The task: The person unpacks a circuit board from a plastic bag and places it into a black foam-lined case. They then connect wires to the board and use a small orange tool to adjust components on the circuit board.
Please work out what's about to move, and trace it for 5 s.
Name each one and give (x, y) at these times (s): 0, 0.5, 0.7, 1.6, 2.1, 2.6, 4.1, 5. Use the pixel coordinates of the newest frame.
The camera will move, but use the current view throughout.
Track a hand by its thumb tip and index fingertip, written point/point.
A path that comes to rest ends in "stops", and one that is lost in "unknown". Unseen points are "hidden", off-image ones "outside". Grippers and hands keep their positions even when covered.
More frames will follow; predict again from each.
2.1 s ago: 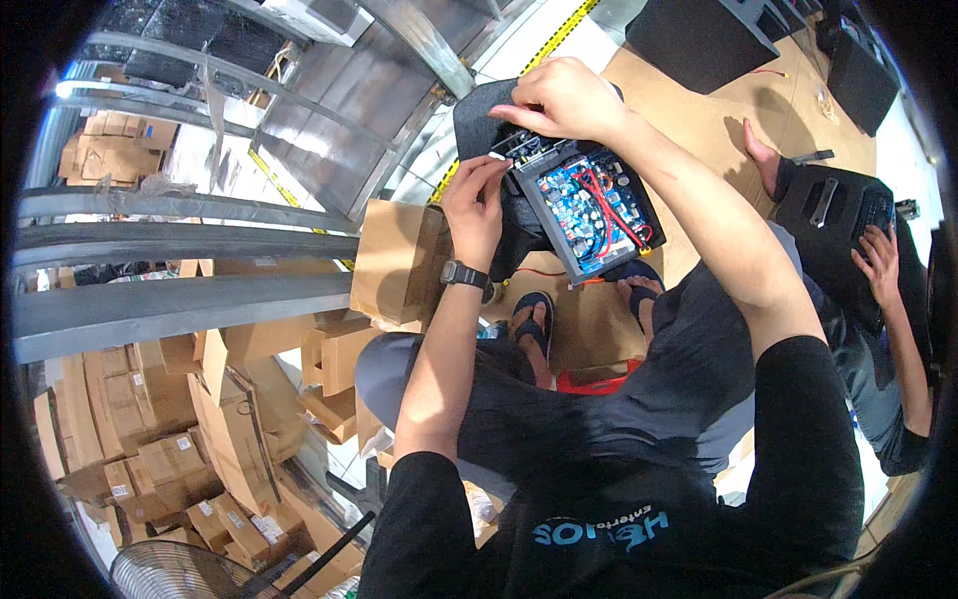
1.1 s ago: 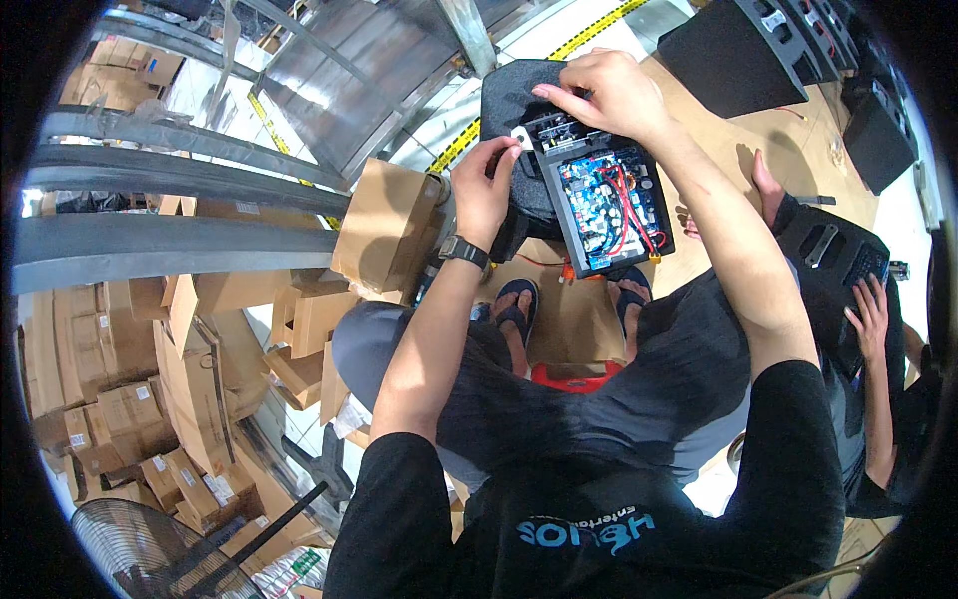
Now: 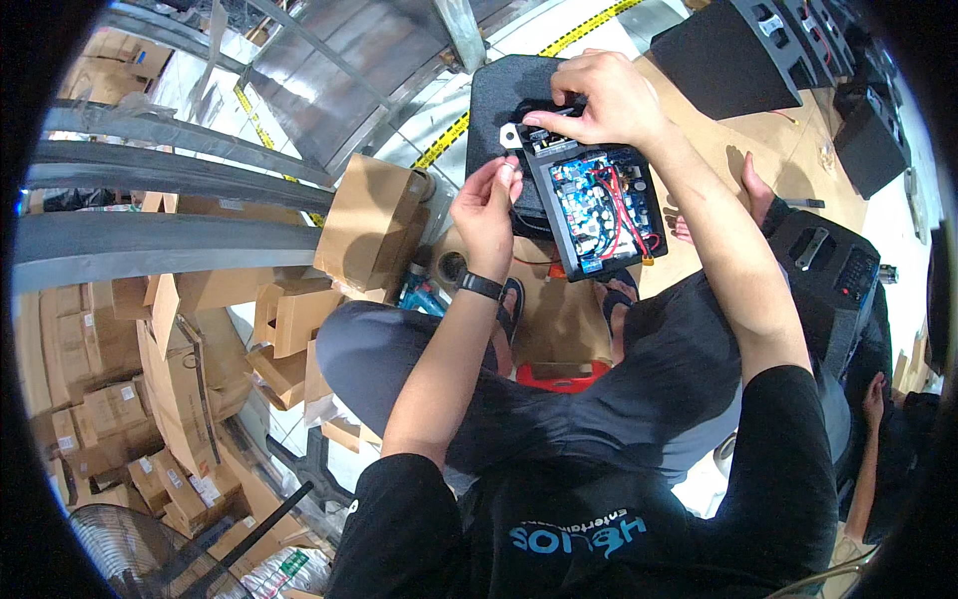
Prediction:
amplifier module with blue circuit board: (597, 202) (594, 199) (594, 194) (591, 181) (585, 185) (572, 185) (578, 204) (576, 202)
black cable with white connector: (512, 165) (524, 157) (521, 150) (533, 159) (534, 152) (536, 149) (545, 146) (547, 145)
left hand: (501, 164)/(500, 154) (512, 155)/(515, 150) (518, 155)/(515, 148) (528, 159)/(526, 154) (529, 152)/(516, 144) (532, 149)/(516, 140) (539, 145)/(527, 140) (540, 139)/(529, 135)
right hand: (533, 123)/(576, 102) (530, 115)/(574, 105) (536, 99)/(574, 101) (533, 113)/(574, 111) (540, 99)/(570, 103) (543, 102)/(551, 95) (555, 158)/(547, 143) (556, 154)/(548, 138)

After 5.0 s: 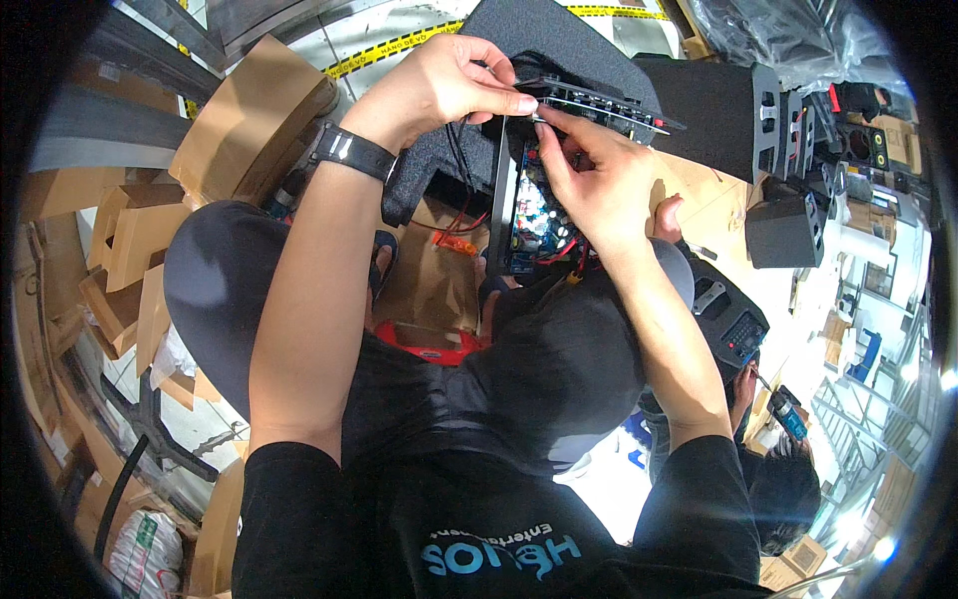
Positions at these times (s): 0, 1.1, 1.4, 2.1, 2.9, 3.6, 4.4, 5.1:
left hand: (532, 104)/(515, 91) (531, 109)/(522, 99) (529, 108)/(519, 95) (529, 103)/(504, 100) (527, 111)/(503, 108) (527, 103)/(513, 94) stops

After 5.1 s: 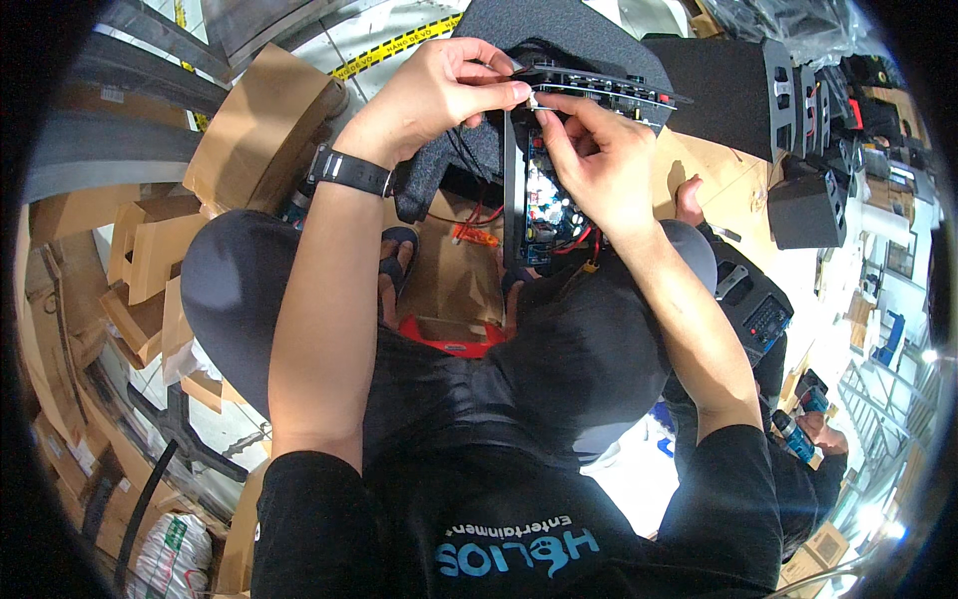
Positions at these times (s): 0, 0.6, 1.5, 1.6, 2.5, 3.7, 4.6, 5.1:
left hand: (526, 95)/(516, 85) (523, 96)/(514, 91) (524, 97)/(506, 91) (525, 98)/(509, 89) (527, 99)/(511, 90) (519, 115)/(517, 95) stops

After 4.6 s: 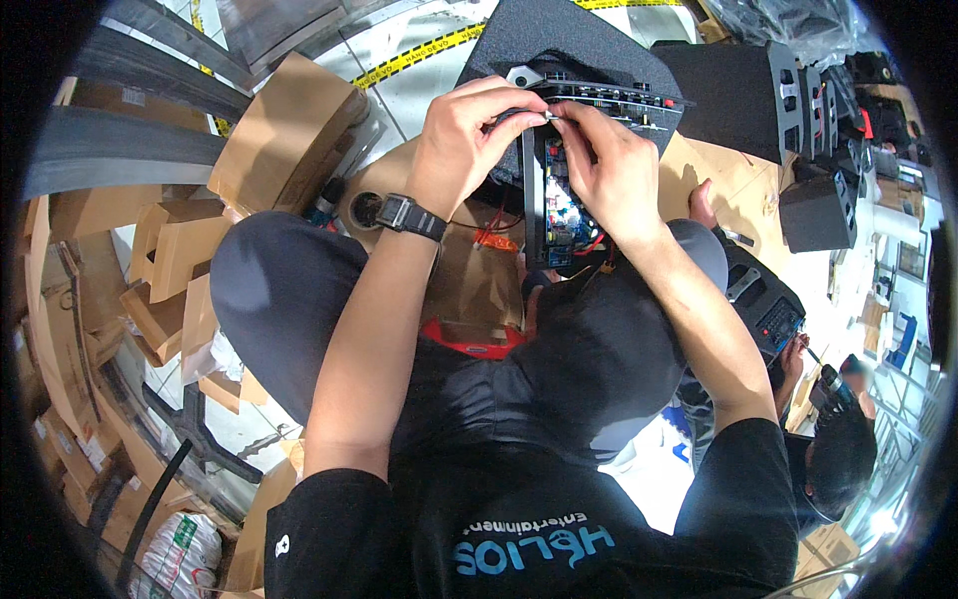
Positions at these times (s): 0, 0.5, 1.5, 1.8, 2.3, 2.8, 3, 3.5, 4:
amplifier module with blue circuit board: (566, 195) (564, 197) (578, 180) (586, 186) (611, 183) (583, 195) (547, 180) (546, 177) (535, 163)
orange glue tube: (497, 241) (497, 241) (497, 241) (492, 245) (485, 250) (478, 255) (475, 258) (478, 290) (532, 359)
black cable with white connector: (548, 114) (549, 115) (530, 105) hidden hidden hidden hidden hidden hidden
left hand: (534, 121)/(537, 108) (539, 118)/(539, 103) (516, 119)/(523, 94) (478, 308)/(473, 299) (474, 271)/(467, 251) (468, 266)/(466, 241) (462, 265)/(454, 245) (453, 297)/(443, 268) (480, 353)/(479, 326)
right hand: (559, 125)/(560, 108) (561, 128)/(558, 110) (603, 95)/(624, 65) (602, 89)/(628, 69) (613, 101)/(633, 78) (601, 82)/(626, 56) (589, 54)/(609, 28) (583, 62)/(608, 57) (572, 44)/(597, 38)

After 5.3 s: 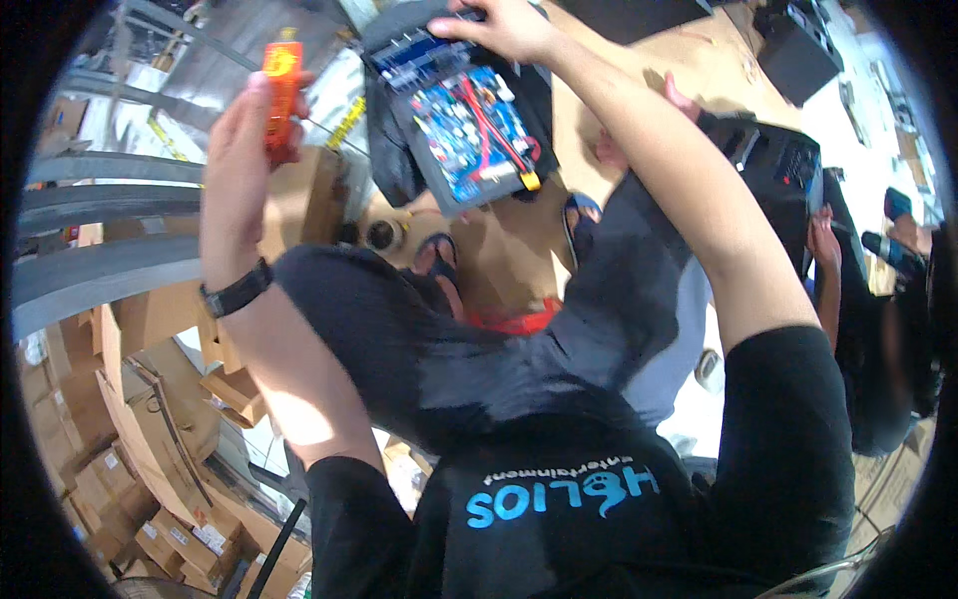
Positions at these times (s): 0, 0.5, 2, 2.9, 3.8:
amplifier module with blue circuit board: (464, 123) (470, 119) (504, 110) (493, 107) (492, 108)
orange glue tube: (280, 90) (349, 121) (419, 121) (426, 126) (426, 122)
left hand: (259, 79)/(303, 83) (350, 128)/(345, 129) (399, 121)/(393, 122) (407, 126)/(404, 114) (402, 113)/(403, 105)
right hand: (422, 37)/(439, 20) (467, 40)/(475, 28) (498, 23)/(499, 14) stops

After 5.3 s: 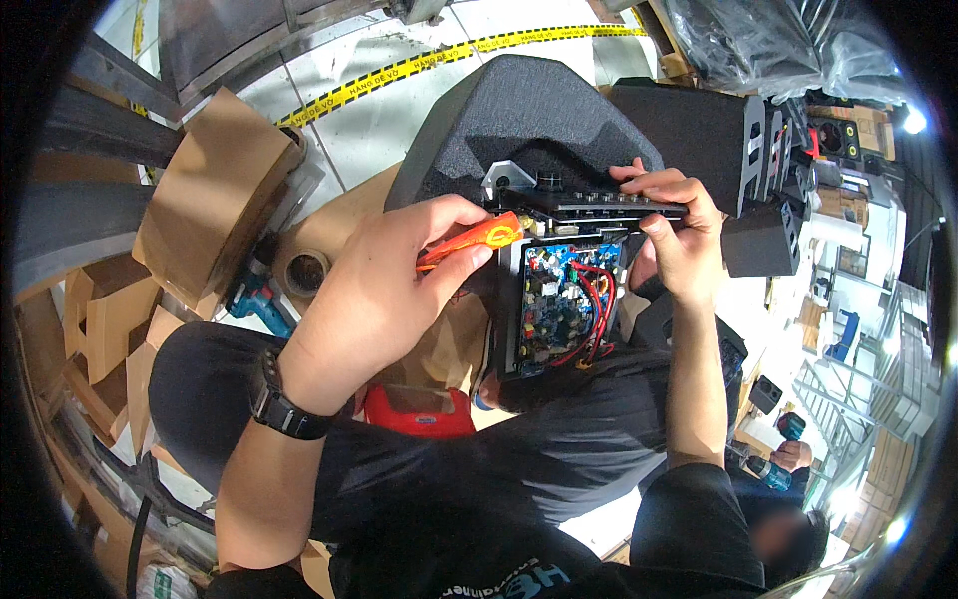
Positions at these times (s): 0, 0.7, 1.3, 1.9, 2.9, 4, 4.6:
orange glue tube: (476, 238) (474, 242) (477, 243) (477, 238) (474, 240) (223, 128) (470, 209)
left hand: (476, 251)/(472, 228) (477, 259)/(473, 232) (482, 259)/(479, 234) (480, 251)/(476, 225) (472, 256)/(467, 232) (277, 160)/(282, 120) (496, 227)/(481, 216)

